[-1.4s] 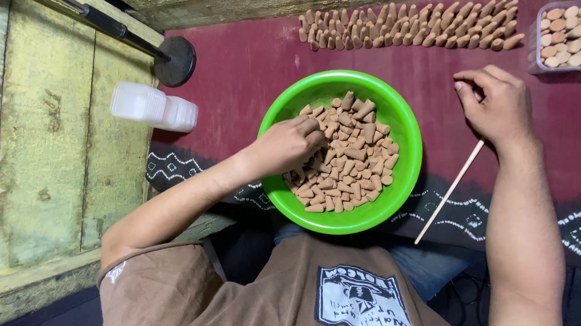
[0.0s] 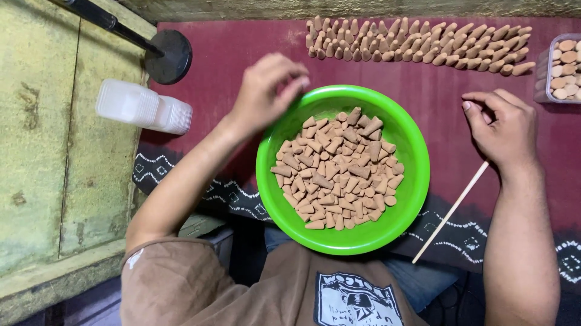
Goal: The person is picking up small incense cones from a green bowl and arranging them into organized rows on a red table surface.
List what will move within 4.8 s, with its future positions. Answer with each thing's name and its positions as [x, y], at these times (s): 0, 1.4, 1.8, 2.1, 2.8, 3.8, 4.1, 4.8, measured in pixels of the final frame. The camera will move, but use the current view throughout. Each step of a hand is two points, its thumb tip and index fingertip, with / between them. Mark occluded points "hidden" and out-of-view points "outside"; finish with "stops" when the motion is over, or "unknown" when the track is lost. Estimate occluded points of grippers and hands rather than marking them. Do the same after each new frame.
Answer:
green plastic bowl: [343, 169] [343, 169] [343, 169] [343, 169] [343, 169] [331, 168] stops
brown incense cone: hidden [531, 62] [530, 67] [530, 71] [529, 79] hidden hidden hidden
left hand: [308, 82]/[306, 78] [508, 71]/[510, 73] [496, 67]/[518, 71] [502, 68]/[515, 69] [332, 88]/[331, 85] [305, 103]/[327, 88] stops
right hand: [468, 102]/[466, 95] outside outside outside [552, 101]/[535, 97] [363, 193]/[360, 180] [345, 194]/[309, 168] [340, 190]/[341, 183]

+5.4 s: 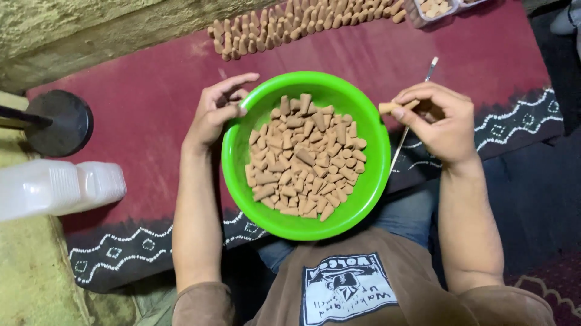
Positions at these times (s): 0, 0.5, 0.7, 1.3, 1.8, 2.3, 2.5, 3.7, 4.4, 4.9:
brown incense cone: [389, 108] [393, 24] [390, 25] [390, 24] [383, 26] hidden hidden hidden hidden hidden
brown incense cone: hidden hidden hidden hidden hidden hidden hidden [350, 72] [370, 28] [361, 27]
left hand: [245, 112]/[258, 81] [240, 87]/[248, 79] [245, 89]/[252, 80] stops
right hand: [390, 110]/[398, 103] [391, 23]/[392, 16] [388, 25]/[389, 17] [390, 19]/[391, 19] [388, 24]/[385, 16] [320, 149]/[317, 143] [327, 156]/[323, 150] [355, 72]/[353, 67] [383, 29]/[376, 27] [350, 96]/[339, 94]

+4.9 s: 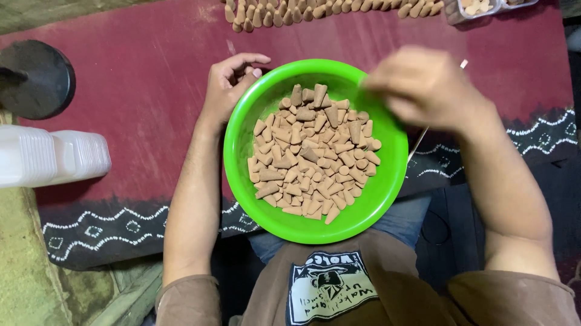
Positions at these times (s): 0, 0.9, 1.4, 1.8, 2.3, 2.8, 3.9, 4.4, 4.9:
brown incense cone: hidden hidden [353, 142] [373, 79] [394, 13] [392, 15] hidden hidden hidden
right hand: [377, 89]/[366, 86] [378, 139]/[339, 121] [390, 137]/[360, 131] unknown

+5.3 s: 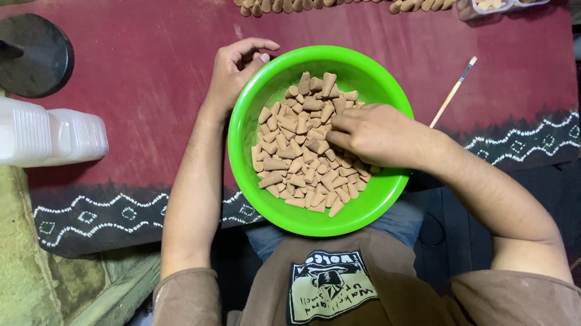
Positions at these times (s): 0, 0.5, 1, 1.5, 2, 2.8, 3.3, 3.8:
brown incense cone: hidden [369, 63] [385, 9] [384, 10] [386, 8] [386, 8] hidden hidden
brown incense cone: hidden hidden hidden hidden hidden [378, 35] [379, 6] [377, 7]
right hand: [345, 145]/[337, 138] [377, 60]/[380, 56] [388, 5]/outside [387, 5]/[390, 0] [364, 148]/[339, 142] [392, 37]/[380, 39] [397, 5]/[389, 3] [377, 18]/[379, 9]

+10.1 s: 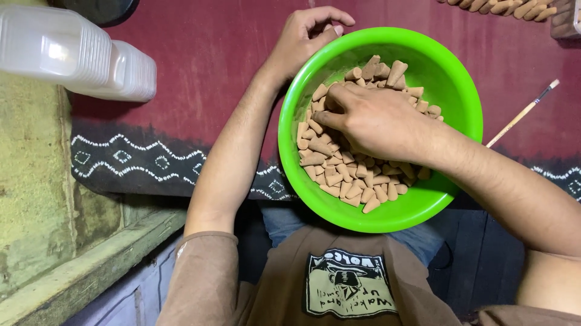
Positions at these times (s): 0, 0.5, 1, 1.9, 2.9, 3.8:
right hand: [348, 125]/[317, 111] [328, 124]/[326, 111] [341, 123]/[330, 112] [390, 47]/[376, 37] [443, 12]/[424, 8] [361, 98]/[342, 83]

